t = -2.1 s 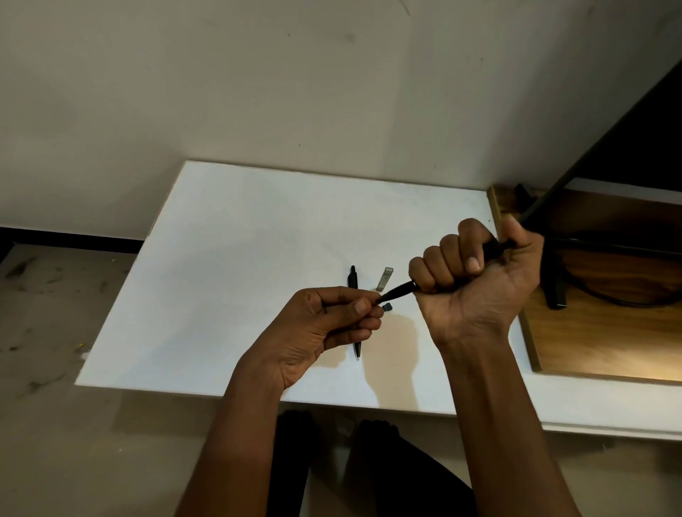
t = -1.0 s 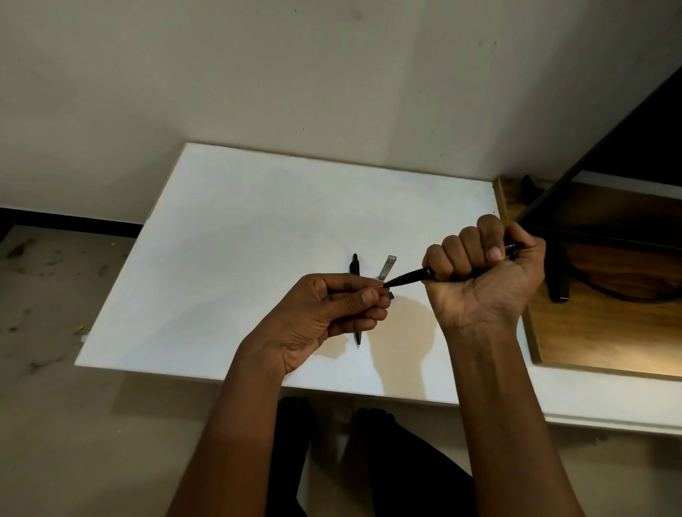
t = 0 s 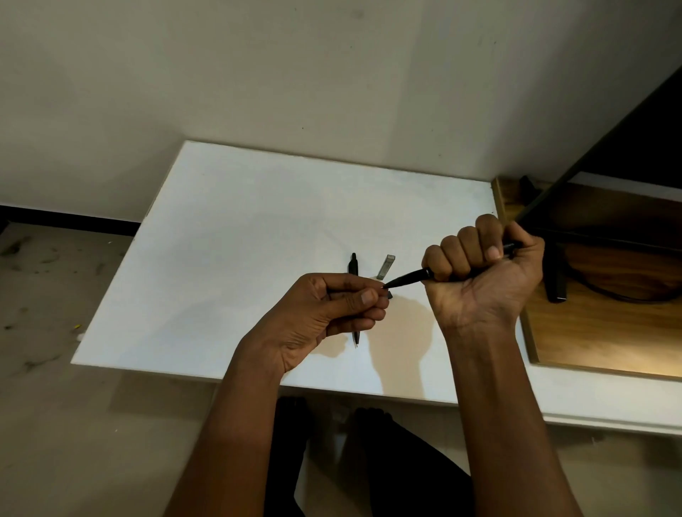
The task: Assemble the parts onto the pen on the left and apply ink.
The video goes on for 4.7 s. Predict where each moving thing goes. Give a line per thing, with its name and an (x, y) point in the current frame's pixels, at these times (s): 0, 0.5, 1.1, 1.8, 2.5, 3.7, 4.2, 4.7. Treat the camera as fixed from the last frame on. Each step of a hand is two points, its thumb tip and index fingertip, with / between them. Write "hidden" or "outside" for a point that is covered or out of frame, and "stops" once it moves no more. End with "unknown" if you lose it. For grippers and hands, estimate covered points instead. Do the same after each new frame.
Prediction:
black click pen: (452, 267) (452, 266) (451, 268) (453, 263) (453, 266) (450, 267) (448, 268) (437, 248)
right hand: (501, 222)/(490, 258) (505, 216)/(489, 258) (501, 223)/(488, 258) (509, 210)/(486, 255) (502, 219)/(491, 257) (498, 224)/(487, 257) (499, 221)/(484, 259) (508, 204)/(452, 230)

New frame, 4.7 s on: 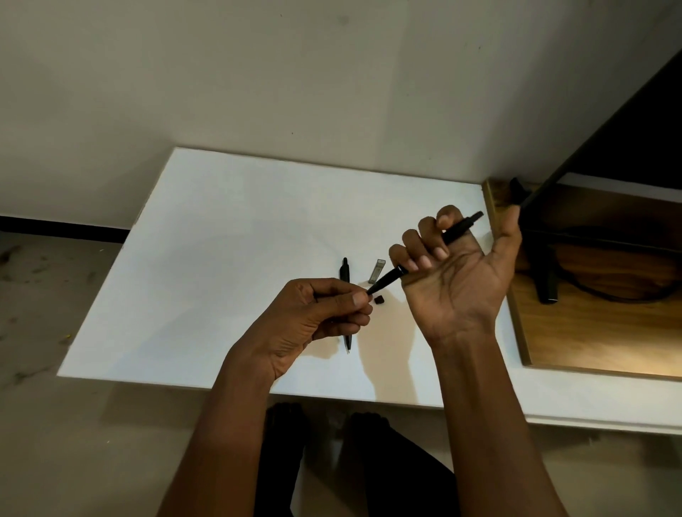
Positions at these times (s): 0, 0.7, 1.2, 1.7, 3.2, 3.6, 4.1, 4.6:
black click pen: (425, 253) (447, 268) (442, 268) (448, 254) (440, 266) (437, 269) stops
right hand: (495, 207)/(439, 235) (501, 227)/(471, 272) (493, 223)/(467, 269) (513, 198)/(460, 258) (491, 223)/(465, 264) (486, 225)/(460, 266) (477, 226)/(458, 267) (476, 228)/(458, 267)

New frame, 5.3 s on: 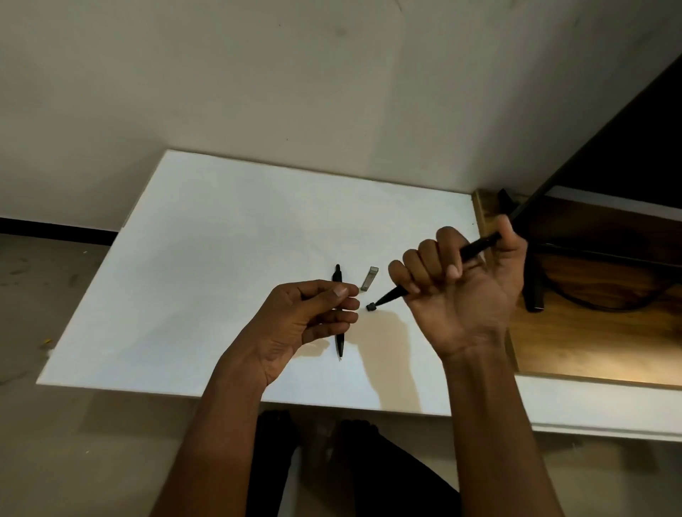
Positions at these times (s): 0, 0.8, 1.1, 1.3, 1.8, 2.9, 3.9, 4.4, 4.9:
black click pen: (438, 271) (426, 278) (429, 277) (426, 279) (428, 264) (375, 256) (425, 281) stops
left hand: (346, 286)/(358, 290) (358, 310)/(367, 297) (361, 307)/(368, 297) (362, 309)/(367, 298) (350, 305)/(354, 292) (318, 286)/(322, 273) (363, 323)/(372, 307) (361, 315)/(371, 306) (361, 310)/(370, 307)
right hand: (496, 218)/(464, 273) (476, 236)/(446, 282) (483, 236)/(449, 282) (477, 236)/(450, 281) (481, 207)/(436, 270) (390, 223)/(371, 249) (472, 238)/(452, 283) (473, 237)/(453, 282) (477, 235)/(454, 280)

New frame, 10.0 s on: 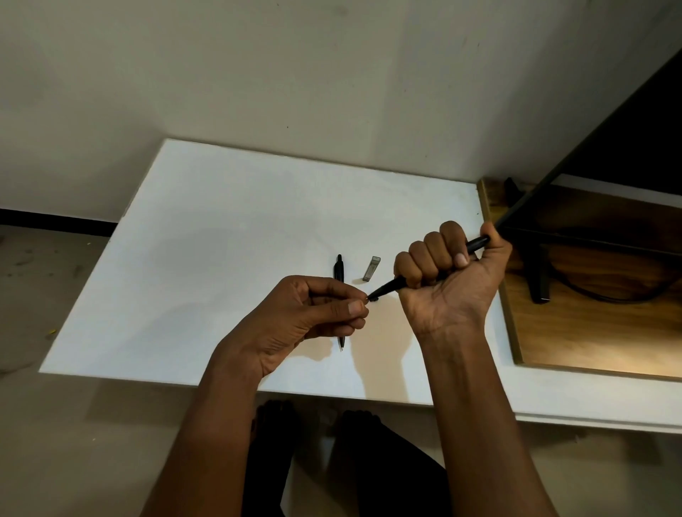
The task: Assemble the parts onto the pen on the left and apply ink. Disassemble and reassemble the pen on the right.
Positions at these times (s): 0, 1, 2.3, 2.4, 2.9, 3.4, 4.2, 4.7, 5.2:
black click pen: (428, 268) (310, 278) (291, 308) stops
black click pen: (340, 273) (340, 273) (340, 273) (340, 301) (334, 292) (286, 266) (304, 279) (293, 280) (270, 275)
small black pen end cap: hidden hidden hidden hidden hidden (290, 218) (339, 263) (332, 272) (326, 281)
left hand: (363, 304)/(368, 297) (286, 269)/(291, 275) (285, 270)/(294, 264) (295, 270)/(303, 266) (312, 267)/(313, 272) (299, 248)/(309, 256) (328, 272)/(335, 280) (313, 273)/(324, 284) (290, 266)/(299, 269)
right hand: (477, 222)/(458, 266) (306, 264)/(317, 274) (339, 284)/(342, 299) (345, 293)/(357, 311) (334, 306)/(346, 321) (317, 273)/(315, 282) (345, 254)/(342, 256) (349, 251)/(342, 254) (324, 281)/(331, 272)

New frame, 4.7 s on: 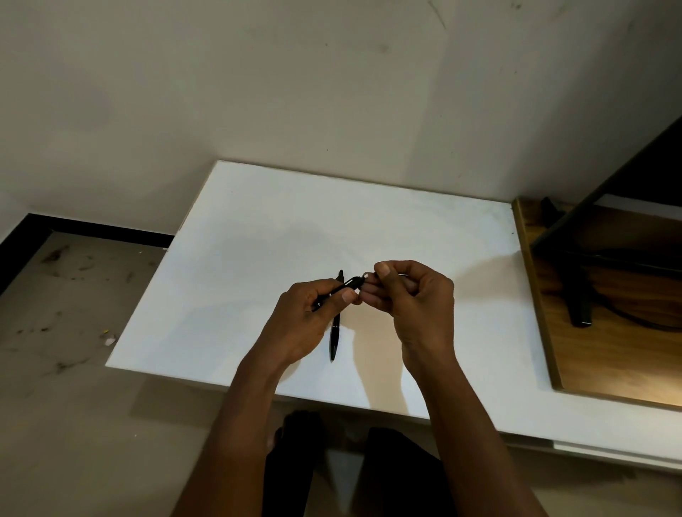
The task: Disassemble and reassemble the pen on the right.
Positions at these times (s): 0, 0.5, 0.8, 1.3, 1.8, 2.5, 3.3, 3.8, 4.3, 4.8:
black click pen: (336, 293) (311, 288) (311, 287) (322, 292) (335, 298) (307, 288) (323, 279) (343, 268) (333, 268) (324, 265)
small clear refill case: (408, 280) (408, 280) (408, 280) (408, 280) (408, 280) (408, 280) (408, 280) (407, 279) (375, 275) (365, 276)
small black pen end cap: (368, 287) (361, 295) (364, 306) stops
left hand: (349, 288)/(360, 298) (328, 280)/(335, 283) (330, 282)/(328, 284) (340, 289)/(338, 287) (347, 296)/(349, 293) (325, 285)/(326, 284) (334, 279)/(339, 281) (355, 272)/(360, 277) (355, 276)/(355, 271) (340, 265)/(340, 259)
right hand: (384, 267)/(378, 270) (359, 296)/(365, 287) (372, 299)/(367, 309) (368, 281)/(361, 281) (365, 283)/(362, 284) (369, 297)/(364, 294) (413, 281)/(418, 289) (409, 278)/(408, 266) (398, 269)/(390, 268) (387, 289)/(379, 277)

